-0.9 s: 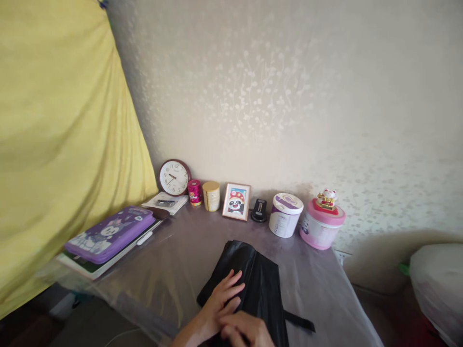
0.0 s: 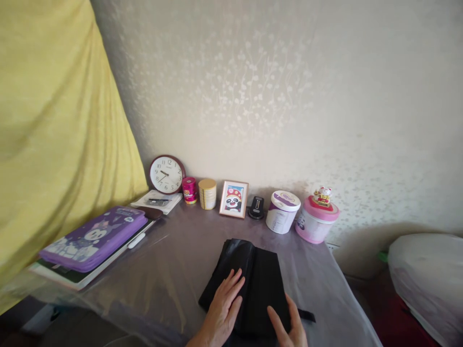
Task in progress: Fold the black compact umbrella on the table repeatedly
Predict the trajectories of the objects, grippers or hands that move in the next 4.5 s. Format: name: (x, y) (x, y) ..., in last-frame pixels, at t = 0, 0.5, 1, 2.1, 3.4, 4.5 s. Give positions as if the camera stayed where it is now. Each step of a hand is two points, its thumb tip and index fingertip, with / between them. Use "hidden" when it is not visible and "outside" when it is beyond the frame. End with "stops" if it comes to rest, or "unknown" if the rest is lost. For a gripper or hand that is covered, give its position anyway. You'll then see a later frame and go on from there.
left hand: (240, 297)/(246, 277) (238, 299)/(244, 279) (234, 303)/(240, 283) (211, 285)/(215, 270) (210, 268)/(212, 258) (240, 252)/(246, 245)
right hand: (272, 304)/(279, 291) (272, 314)/(275, 303) (255, 300)/(263, 284) (222, 288)/(221, 274) (217, 316)/(208, 291) (208, 317)/(205, 302)

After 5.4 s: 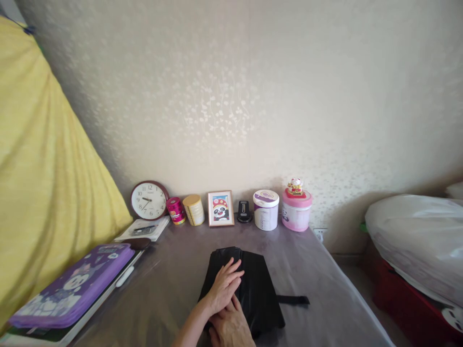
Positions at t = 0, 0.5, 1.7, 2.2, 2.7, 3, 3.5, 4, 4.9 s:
black compact umbrella: (242, 290) (242, 290) (239, 291) (237, 291) (236, 290) (235, 290) (229, 288) (230, 290) (236, 290)
left hand: (241, 277)/(247, 272) (239, 282)/(244, 273) (229, 313)/(235, 289) (228, 313)/(233, 289) (225, 312)/(231, 289) (225, 310)/(228, 290) (217, 309)/(220, 296) (211, 313)/(218, 301) (235, 254)/(232, 248)
right hand: (205, 332)/(201, 315) (203, 337)/(202, 322) (279, 296)/(280, 283) (263, 305)/(269, 284) (245, 306)/(245, 302) (236, 298)/(241, 276) (220, 304)/(221, 273) (216, 313)/(214, 284) (221, 323)/(217, 283)

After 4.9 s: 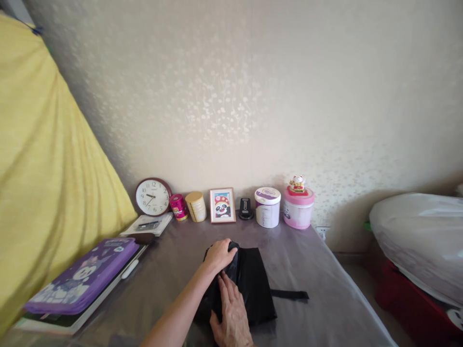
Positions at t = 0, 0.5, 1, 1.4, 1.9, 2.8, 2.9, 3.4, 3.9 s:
right hand: (221, 316)/(218, 277) (222, 312)/(217, 277) (220, 316)/(209, 283) (207, 314)/(202, 296) (203, 319)/(202, 311) (205, 318)/(204, 319) (204, 317)/(203, 318) (201, 345)/(200, 346) (271, 288)/(274, 274)

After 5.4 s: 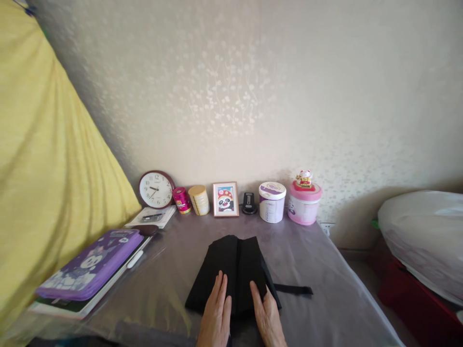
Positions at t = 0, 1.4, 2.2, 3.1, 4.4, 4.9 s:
black compact umbrella: (234, 277) (234, 277) (236, 277) (236, 277) (262, 271) (250, 277)
left hand: (225, 297)/(225, 275) (204, 294)/(204, 274) (232, 255)/(238, 247) (230, 292)/(220, 275) (233, 318)/(225, 260) (227, 315)/(212, 275)
right hand: (252, 284)/(252, 275) (218, 312)/(208, 292) (208, 317)/(205, 312) (232, 336)/(225, 341) unknown

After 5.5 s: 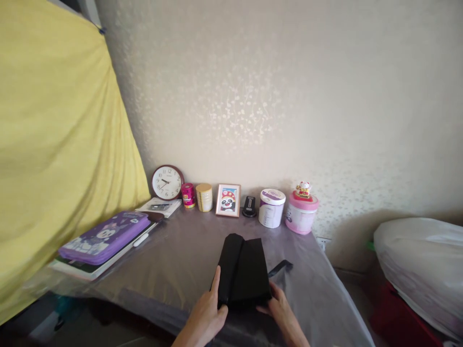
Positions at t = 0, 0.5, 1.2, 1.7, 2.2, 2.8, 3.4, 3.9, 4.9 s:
left hand: (219, 305)/(216, 267) (220, 307)/(216, 268) (222, 312)/(218, 270) (229, 306)/(220, 274) (227, 307)/(229, 299) (235, 271)/(243, 270) (227, 241)/(229, 234) (230, 269)/(237, 260) (230, 299)/(226, 268)
right hand: (263, 286)/(259, 279) (256, 286)/(263, 270) (243, 271)/(241, 263) (224, 274)/(227, 261) (220, 288)/(214, 282) (217, 302)/(209, 293) (218, 301)/(209, 291) (216, 309)/(204, 299) (264, 286)/(269, 274)

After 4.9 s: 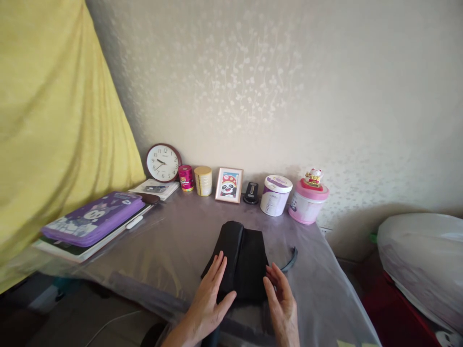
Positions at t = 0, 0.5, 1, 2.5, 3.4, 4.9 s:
left hand: (229, 289)/(226, 258) (222, 297)/(226, 257) (220, 298)/(226, 258) (214, 287)/(208, 250) (203, 264)/(200, 245) (233, 252)/(241, 248)
right hand: (268, 279)/(272, 266) (259, 278)/(264, 268) (243, 274)/(245, 283) (224, 281)/(215, 280) (212, 287)/(204, 282) (217, 288)/(207, 287)

